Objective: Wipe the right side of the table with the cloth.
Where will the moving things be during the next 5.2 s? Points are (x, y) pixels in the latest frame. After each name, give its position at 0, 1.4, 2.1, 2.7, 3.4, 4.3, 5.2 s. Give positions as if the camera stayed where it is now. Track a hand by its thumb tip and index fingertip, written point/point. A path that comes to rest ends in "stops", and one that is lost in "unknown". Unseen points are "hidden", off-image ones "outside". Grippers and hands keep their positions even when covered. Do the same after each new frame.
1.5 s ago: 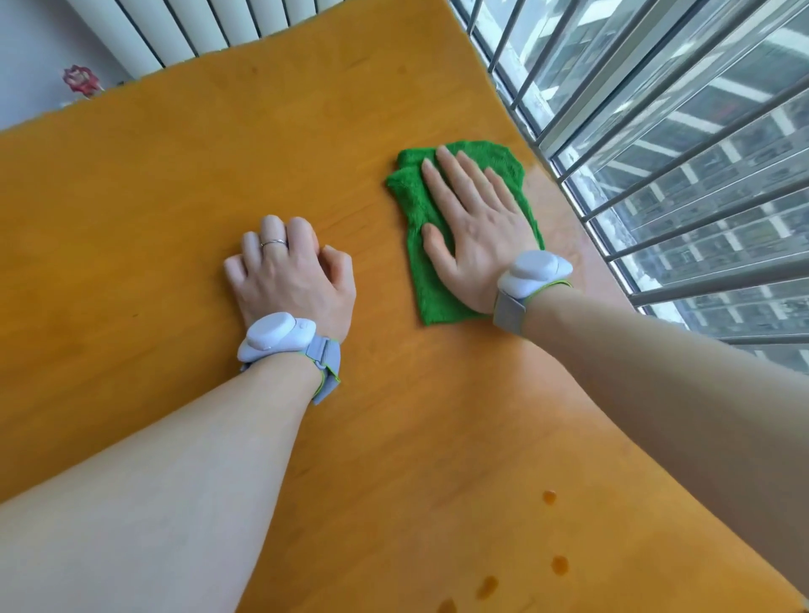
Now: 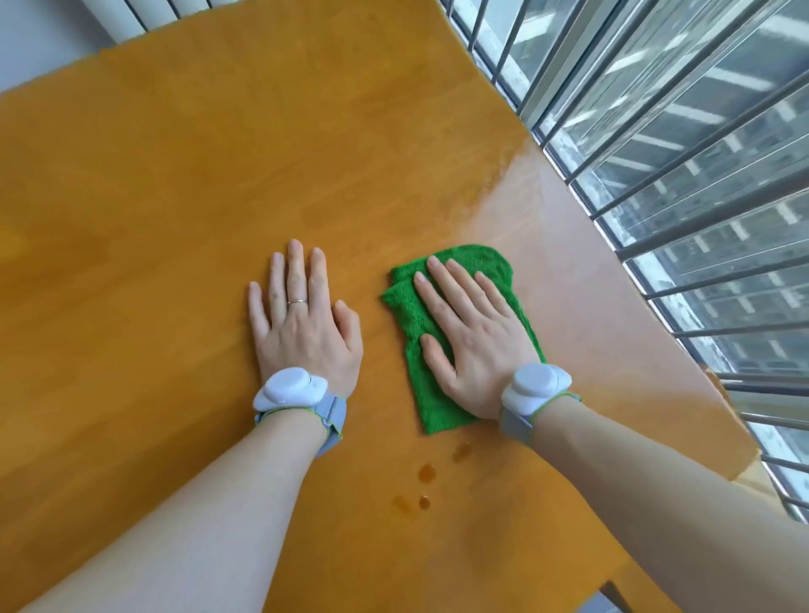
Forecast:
green cloth: (463, 336) (477, 288) (534, 265) (555, 266) (540, 319) (419, 423) (441, 506)
left hand: (331, 304)/(307, 253) (325, 302)/(301, 250) (332, 303)/(308, 250) (328, 301)/(304, 250) (324, 302)/(300, 250) (316, 333)/(287, 281) (325, 450)/(290, 398)
right hand: (425, 334)/(421, 273) (440, 280)/(460, 224) (498, 254)/(522, 204) (526, 251)/(544, 200) (508, 305)/(527, 250) (373, 432)/(383, 359) (397, 510)/(402, 434)

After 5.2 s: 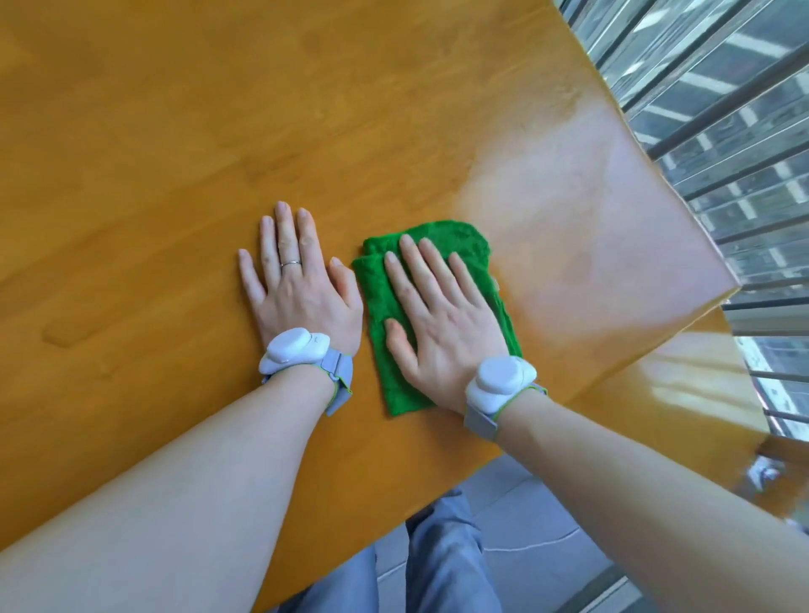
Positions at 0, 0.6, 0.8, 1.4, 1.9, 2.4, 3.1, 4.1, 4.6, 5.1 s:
green cloth: (434, 316) (511, 216) (506, 248) (594, 241) (571, 297) (655, 236) (655, 237) (545, 162) (534, 236) (482, 156)
left hand: (326, 261)/(292, 211) (327, 261)/(292, 210) (326, 260)/(292, 212) (438, 272)/(398, 223) stops
right hand: (392, 318)/(398, 252) (476, 209)/(484, 151) (466, 248)/(475, 187) (564, 237)/(559, 181) (532, 301)/(532, 240) (622, 230)/(626, 172) (622, 226)/(632, 171) (513, 161)/(507, 103) (499, 243)/(487, 181) (449, 161)/(437, 102)

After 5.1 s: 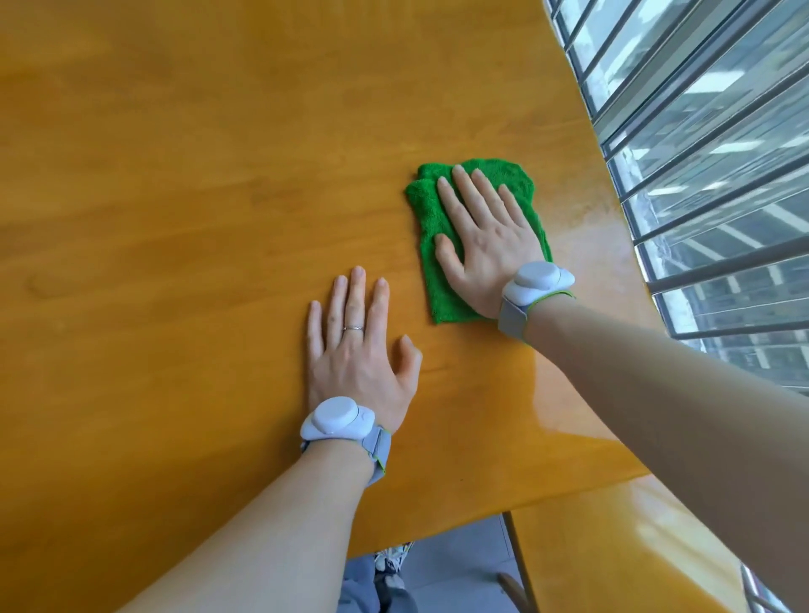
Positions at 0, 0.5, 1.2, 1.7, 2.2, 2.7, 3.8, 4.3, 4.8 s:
green cloth: (477, 239) (476, 251) (478, 158) (479, 132) (485, 184) (421, 186) (414, 142) (397, 207) (382, 221)
left hand: (396, 337)/(373, 280) (373, 218)/(364, 237) (375, 219)/(371, 232) (374, 222)/(371, 234) (374, 219)/(370, 234) (317, 146)/(318, 175) (295, 190)/(284, 151) (293, 190)/(281, 152) (297, 193)/(285, 163)
right hand: (441, 235)/(448, 179) (442, 248)/(443, 188) (443, 155)/(458, 101) (447, 127)/(453, 75) (450, 188)/(450, 133) (388, 185)/(388, 133) (379, 143)/(379, 92) (364, 212)/(353, 157) (344, 221)/(350, 167)

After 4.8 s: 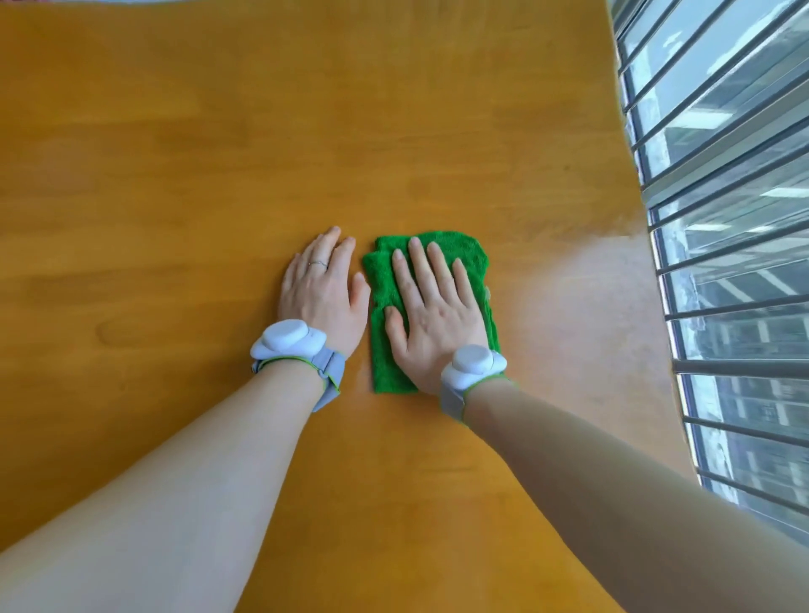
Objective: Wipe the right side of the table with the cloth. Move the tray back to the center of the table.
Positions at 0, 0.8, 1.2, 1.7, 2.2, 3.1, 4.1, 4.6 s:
green cloth: (429, 311) (430, 327) (429, 353) (424, 366) (427, 369) (312, 432) (193, 520) (193, 520)
left hand: (353, 274)/(345, 240) (376, 279)/(377, 262) (371, 326)/(376, 310) (384, 402)/(380, 391) (395, 372)/(353, 352) (250, 449)/(229, 420) outside outside
right hand: (393, 307)/(406, 253) (451, 283)/(449, 250) (471, 328)/(458, 304) (466, 405)/(460, 381) (470, 369)/(496, 340) (336, 458)/(358, 437) (132, 460)/(186, 424) outside/(12, 327)

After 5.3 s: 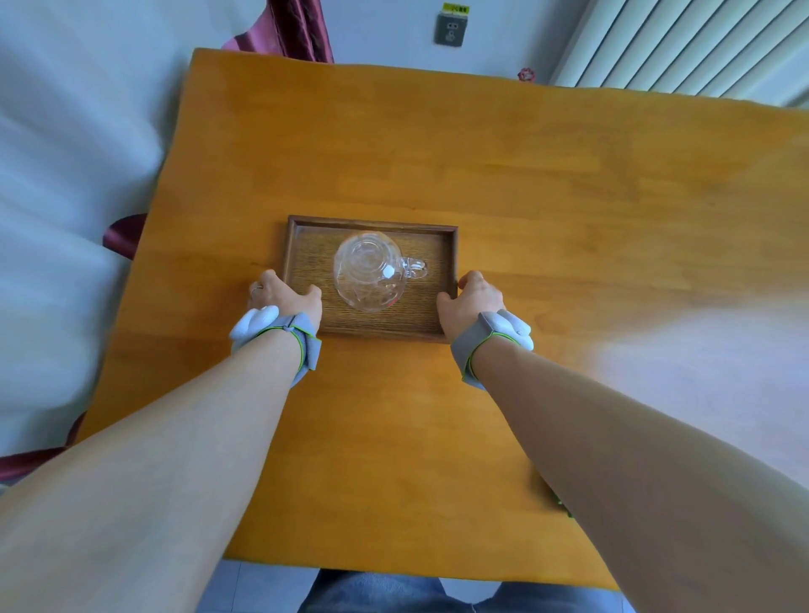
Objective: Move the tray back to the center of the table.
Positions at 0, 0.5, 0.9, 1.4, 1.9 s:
wooden tray: (370, 278) (370, 280) (424, 284) (521, 299) (564, 311)
clear glass cup: (370, 269) (372, 272) (429, 275) (537, 292) (584, 305)
left hand: (310, 285)/(269, 275) (317, 285)/(283, 279) (378, 287)/(340, 279) (491, 301)/(450, 286) (543, 318)/(499, 302)
right hand: (449, 292)/(461, 287) (466, 303)/(464, 292) (524, 307)/(520, 297) (636, 331)/(628, 319) (680, 341)/(675, 332)

